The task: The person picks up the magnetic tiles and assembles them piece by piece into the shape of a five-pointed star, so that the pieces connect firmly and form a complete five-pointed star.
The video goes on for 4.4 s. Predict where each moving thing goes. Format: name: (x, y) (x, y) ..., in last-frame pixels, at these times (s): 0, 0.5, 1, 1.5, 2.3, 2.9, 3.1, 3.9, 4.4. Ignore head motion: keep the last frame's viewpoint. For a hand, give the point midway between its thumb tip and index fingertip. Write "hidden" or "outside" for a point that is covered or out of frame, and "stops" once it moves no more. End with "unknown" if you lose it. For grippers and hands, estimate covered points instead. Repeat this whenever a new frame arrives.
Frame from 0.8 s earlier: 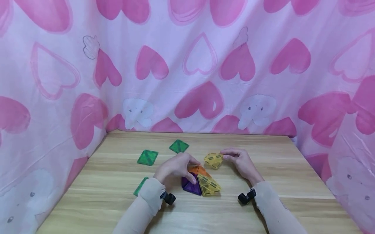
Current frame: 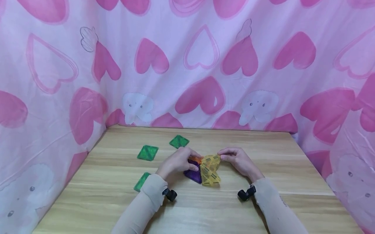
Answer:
green magnetic tile pair: (179, 142) (179, 142) (179, 142) (182, 142) (198, 145) (204, 148) (205, 148) stops
left hand: (201, 164) (202, 165) (203, 165) (184, 147) (196, 149) (198, 147) stops
right hand: (220, 157) (220, 157) (222, 153) (225, 148) (222, 146) (217, 147) stops

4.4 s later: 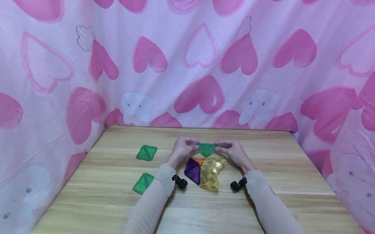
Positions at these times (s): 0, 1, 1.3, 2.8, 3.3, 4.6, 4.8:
yellow magnetic tile pair: (216, 165) (214, 166) (215, 164) (213, 152) (210, 148) (218, 147) (221, 146)
purple, orange and yellow magnetic tile assembly: (200, 172) (200, 172) (203, 170) (206, 166) (208, 163) (212, 159) (214, 157)
green magnetic tile pair: (206, 149) (205, 148) (201, 148) (194, 149) (195, 153) (202, 146) (204, 143)
left hand: (199, 147) (197, 146) (193, 145) (187, 143) (189, 146) (195, 146) (198, 145)
right hand: (216, 148) (222, 162) (224, 159) (228, 166) (230, 158) stops

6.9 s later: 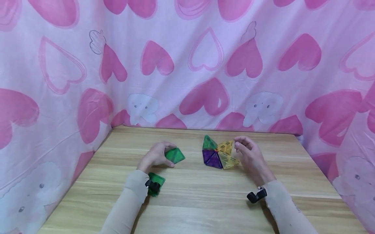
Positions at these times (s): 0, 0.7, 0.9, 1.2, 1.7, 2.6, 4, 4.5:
green magnetic tile pair: (175, 155) (182, 162) (184, 166) (185, 168) (187, 169) (189, 172) (195, 160) (192, 157)
left hand: (175, 157) (178, 163) (179, 163) (178, 164) (181, 168) (184, 168) (188, 156) (185, 152)
right hand: (237, 143) (211, 156) (204, 163) (200, 168) (199, 174) (198, 175) (205, 161) (226, 142)

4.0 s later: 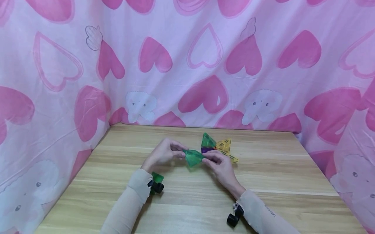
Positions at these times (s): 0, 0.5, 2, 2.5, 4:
yellow magnetic tile pair: (224, 146) (224, 146) (219, 149) (216, 150) (228, 152)
purple, orange and yellow magnetic tile assembly: (213, 150) (213, 150) (208, 158) (205, 159) (210, 154)
green magnetic tile pair: (208, 141) (208, 141) (203, 142) (200, 142) (213, 140)
green magnetic tile pair: (193, 159) (191, 155) (190, 153) (190, 153) (198, 143)
right hand: (203, 159) (225, 140) (228, 147) (225, 149) (227, 151)

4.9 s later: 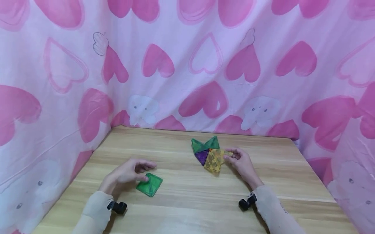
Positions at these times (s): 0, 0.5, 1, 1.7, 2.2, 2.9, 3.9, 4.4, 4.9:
green magnetic tile pair: (150, 185) (154, 179) (169, 163) (179, 160) (179, 160) (178, 167) (179, 171) (179, 170) (182, 165)
left hand: (152, 174) (156, 176) (168, 162) (180, 161) (179, 159) (178, 167) (175, 171) (176, 170) (177, 164)
right hand: (226, 154) (226, 155) (227, 154) (228, 154) (226, 144) (189, 165) (187, 173) (185, 170) (189, 165)

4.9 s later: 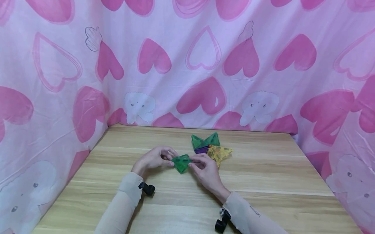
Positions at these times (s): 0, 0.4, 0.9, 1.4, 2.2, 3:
yellow magnetic tile pair: (224, 152) (224, 152) (224, 152) (224, 152) (212, 156) (207, 157)
purple, orange and yellow magnetic tile assembly: (208, 151) (208, 151) (208, 151) (208, 151) (198, 157) (195, 156)
green magnetic tile pair: (182, 163) (182, 162) (180, 161) (180, 161) (182, 154) (185, 153)
left hand: (176, 162) (174, 157) (172, 158) (172, 157) (174, 152) (178, 149)
right hand: (189, 163) (190, 163) (195, 154) (227, 136) (215, 152) (211, 157)

